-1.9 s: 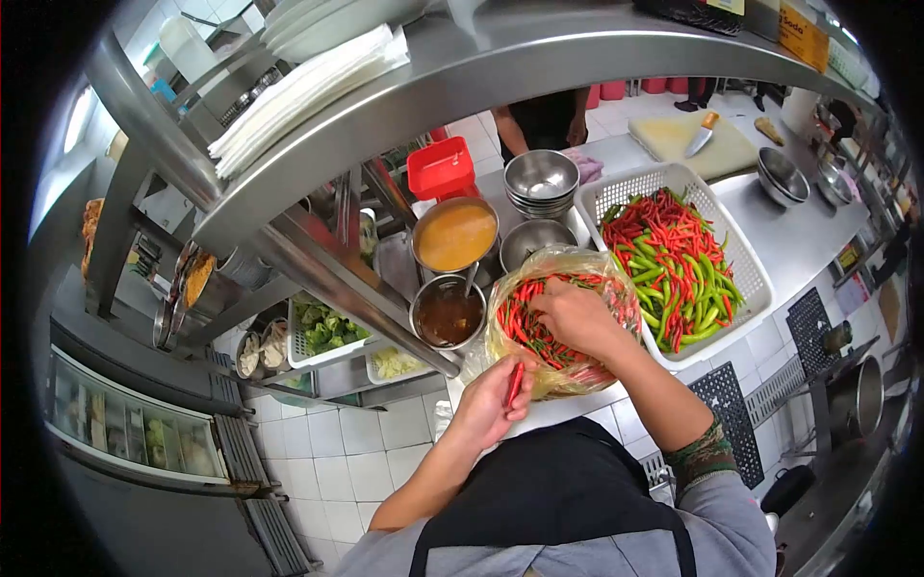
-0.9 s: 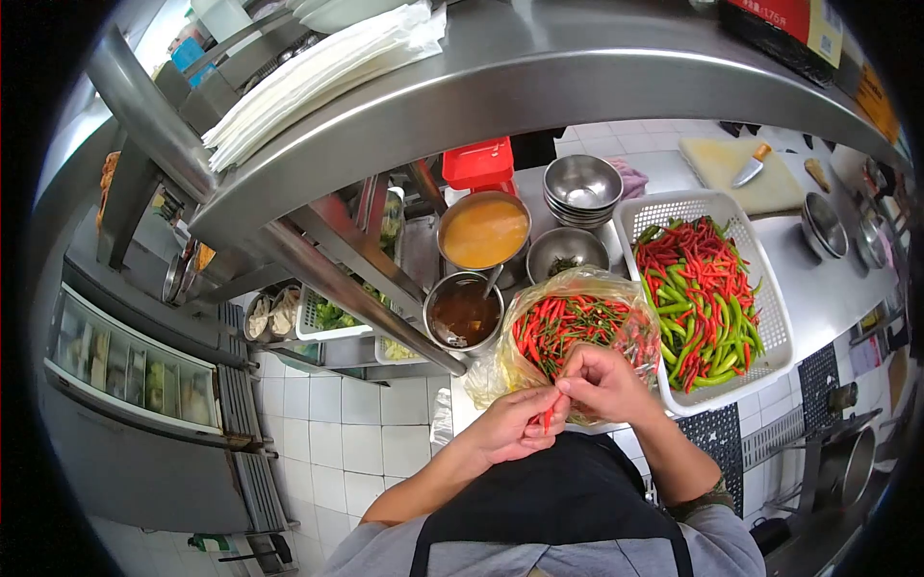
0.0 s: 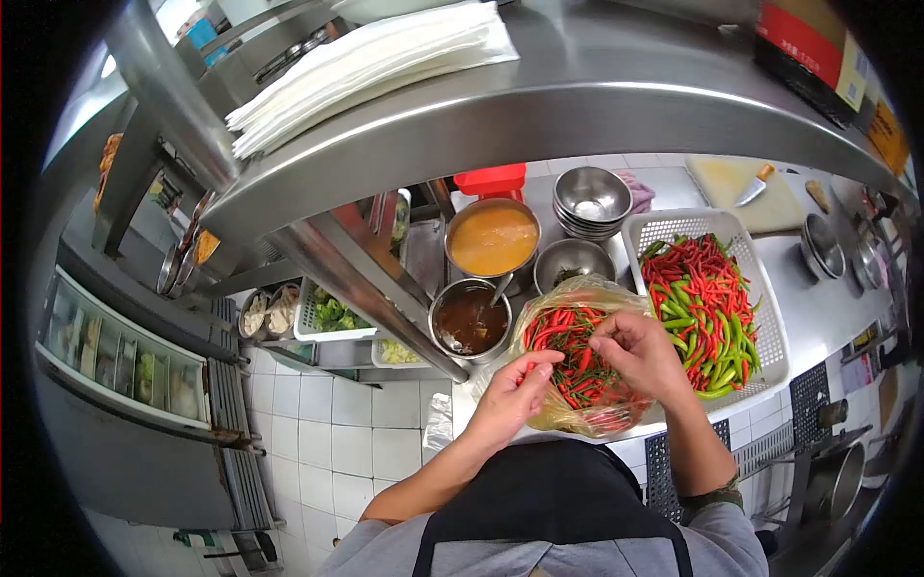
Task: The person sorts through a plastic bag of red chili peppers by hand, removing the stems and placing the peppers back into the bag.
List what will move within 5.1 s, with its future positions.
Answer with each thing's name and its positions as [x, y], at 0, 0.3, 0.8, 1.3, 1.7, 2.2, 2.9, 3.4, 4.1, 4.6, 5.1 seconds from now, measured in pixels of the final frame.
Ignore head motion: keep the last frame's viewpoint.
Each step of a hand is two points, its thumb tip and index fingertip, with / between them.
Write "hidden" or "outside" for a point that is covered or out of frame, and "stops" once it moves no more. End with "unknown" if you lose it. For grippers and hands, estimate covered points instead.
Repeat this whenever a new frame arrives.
bunch of red chili peppers: [571, 418] [575, 415] [548, 409] [532, 409] [565, 409] [526, 417] [564, 420] [568, 438] [523, 417] [557, 405] [609, 335]
left hand: [548, 365]/[561, 358] [581, 387]/[586, 405] [548, 379]/[563, 399] [526, 370]/[549, 393] [566, 376]/[577, 408] [520, 379]/[545, 402] [564, 392]/[579, 409] [575, 402]/[578, 427] [512, 380]/[536, 402] [560, 368]/[571, 383] [616, 299]/[627, 315]
right hand: [595, 342]/[598, 346] [590, 378]/[590, 380] [598, 351]/[596, 338] [604, 373]/[603, 361] [588, 385]/[600, 380] [528, 348]/[544, 342] [582, 396]/[585, 393] [591, 405]/[595, 406] [562, 330]/[554, 325] [580, 376]/[585, 374] [607, 378]/[602, 362]

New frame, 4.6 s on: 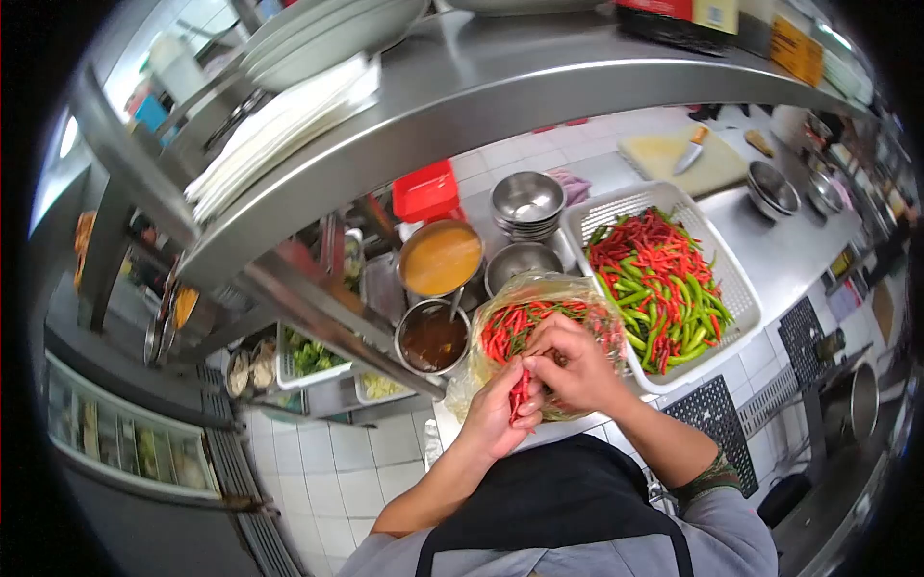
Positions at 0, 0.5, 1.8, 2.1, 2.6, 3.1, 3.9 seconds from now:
bunch of red chili peppers: [518, 394] [548, 317] hidden hidden hidden hidden hidden
bunch of red chili peppers: hidden hidden hidden [544, 345] [519, 365] hidden hidden
left hand: [513, 359]/[527, 370] [546, 283]/[560, 295] [558, 430]/[563, 405] [547, 359]/[548, 347] [524, 362]/[531, 361] [505, 366]/[512, 373] [542, 406]/[542, 405]
right hand: [530, 361]/[535, 358] [563, 360]/[554, 346] [566, 322]/[570, 320] [553, 324]/[551, 318] [561, 340]/[553, 329] [556, 348]/[551, 334] [548, 397]/[556, 397]

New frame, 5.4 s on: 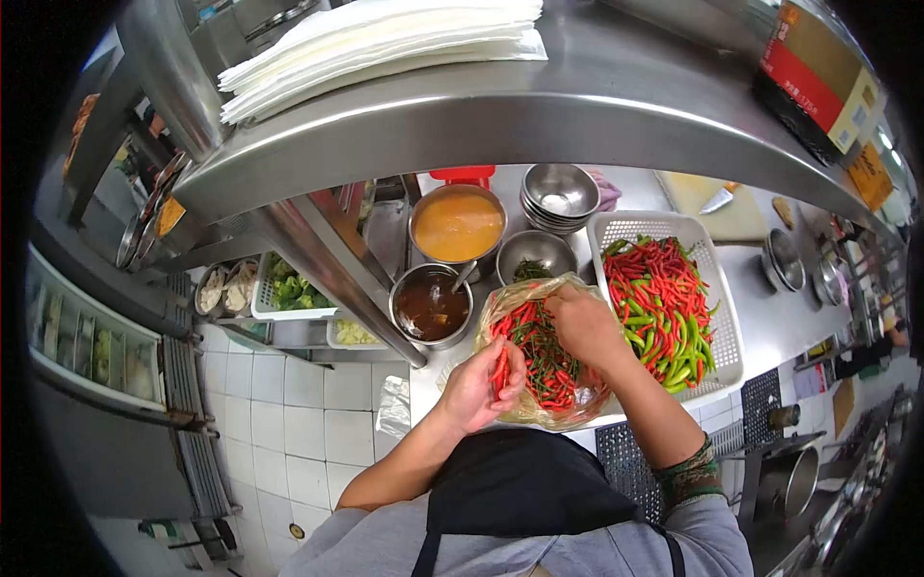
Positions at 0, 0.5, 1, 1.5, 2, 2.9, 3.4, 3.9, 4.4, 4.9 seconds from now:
bunch of red chili peppers: [500, 368] [514, 364] [519, 357] [486, 359] [530, 383] [510, 381] [523, 383] [521, 356] [531, 429] [511, 397]
left hand: [498, 338]/[513, 368] [510, 329]/[529, 344] [519, 331]/[531, 353] [489, 326]/[508, 342] [539, 358]/[547, 372] [524, 352]/[542, 365] [542, 357]/[551, 361] [542, 358]/[547, 371] [554, 413]/[540, 436] [541, 366]/[525, 396]
right hand: [559, 318]/[558, 311] [575, 328]/[579, 326] [572, 316]/[575, 307] [563, 340]/[562, 333] [547, 395]/[546, 392] [572, 326]/[574, 317] [548, 391]/[542, 382] [565, 365]/[558, 354] [547, 404]/[547, 400] [568, 345]/[569, 331]

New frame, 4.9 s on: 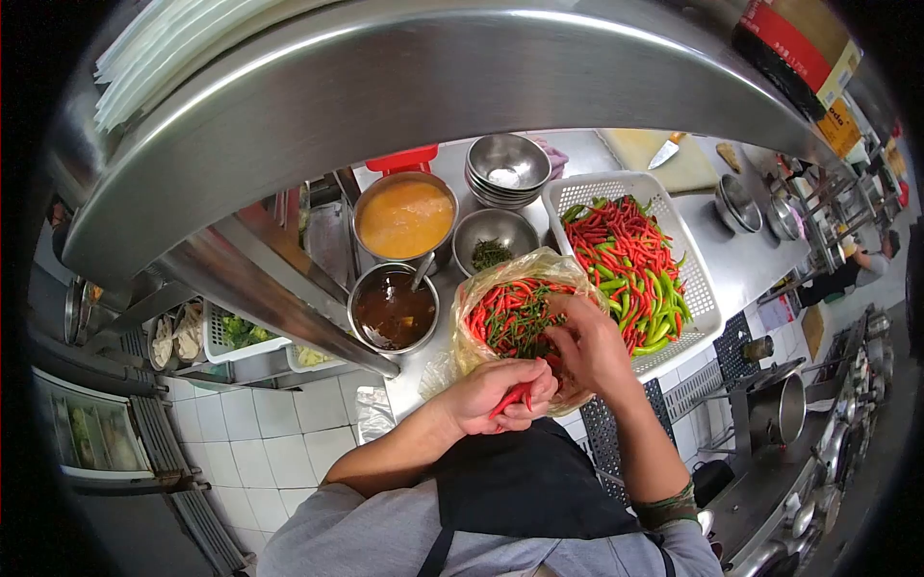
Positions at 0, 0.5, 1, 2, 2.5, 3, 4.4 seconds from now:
bunch of red chili peppers: [513, 398] [516, 397] [519, 372] [505, 358] [510, 369] [523, 370] [490, 354]
left hand: [538, 358]/[527, 394] [536, 352]/[545, 374] [533, 337]/[544, 338] [509, 314]/[524, 327] [521, 319]/[543, 338] [529, 317]/[551, 341] [489, 306]/[508, 317]
right hand: [557, 328]/[556, 313] [560, 313]/[557, 306] [555, 347]/[554, 337] [554, 366]/[563, 357] [563, 318]/[565, 305] [550, 315]/[562, 318] [561, 311]/[564, 299]

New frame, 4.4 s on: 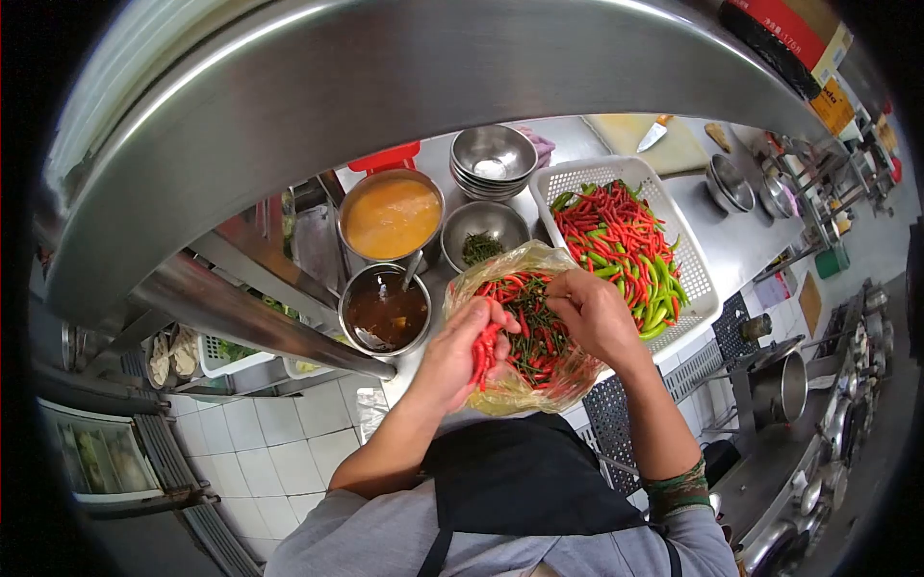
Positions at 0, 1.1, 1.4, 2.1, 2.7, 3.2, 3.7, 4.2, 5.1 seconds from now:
bunch of red chili peppers: [484, 353] [473, 346] [507, 349] [623, 259] hidden hidden hidden hidden hidden
left hand: [480, 304]/[500, 314] [495, 308]/[504, 314] [533, 331]/[540, 341] [641, 221]/[651, 234] [555, 249]/[561, 234] [523, 397]/[527, 368] [518, 399]/[521, 370] [519, 368]/[523, 333] [496, 200]/[506, 213]
right hand: [554, 304]/[556, 292] [538, 311]/[537, 299] [546, 321]/[543, 318] [534, 344]/[547, 329] [572, 326]/[568, 318] [535, 313]/[537, 293] [545, 295]/[546, 281] [600, 262]/[602, 253] [537, 169]/[530, 164]

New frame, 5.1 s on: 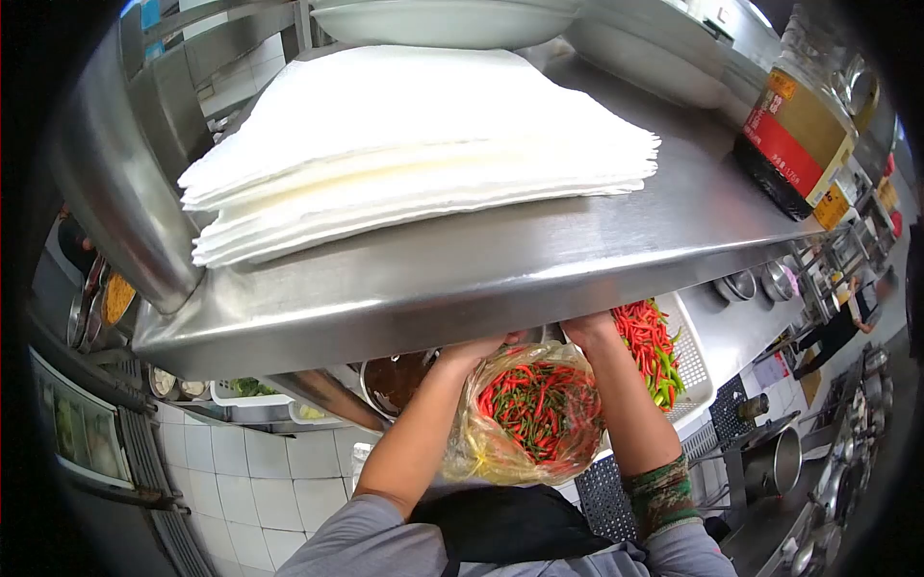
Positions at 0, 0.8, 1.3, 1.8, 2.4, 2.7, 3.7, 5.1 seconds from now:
bunch of red chili peppers: hidden [546, 412] [538, 431] [525, 425] [510, 417] [506, 393] [514, 403] [514, 407]
left hand: [523, 298]/[529, 309] [547, 417]/[548, 428] [541, 436]/[542, 447] [545, 446]/[548, 457] [531, 414]/[536, 420] [523, 393]/[534, 393] [535, 403]/[543, 409] [525, 402]/[523, 415]
right hand: [561, 272]/[555, 266] [563, 406]/[564, 406] [567, 410]/[570, 406] [548, 437]/[554, 430] [561, 368]/[561, 358] [566, 374]/[568, 378] [570, 387]/[570, 377] [573, 390]/[571, 378]

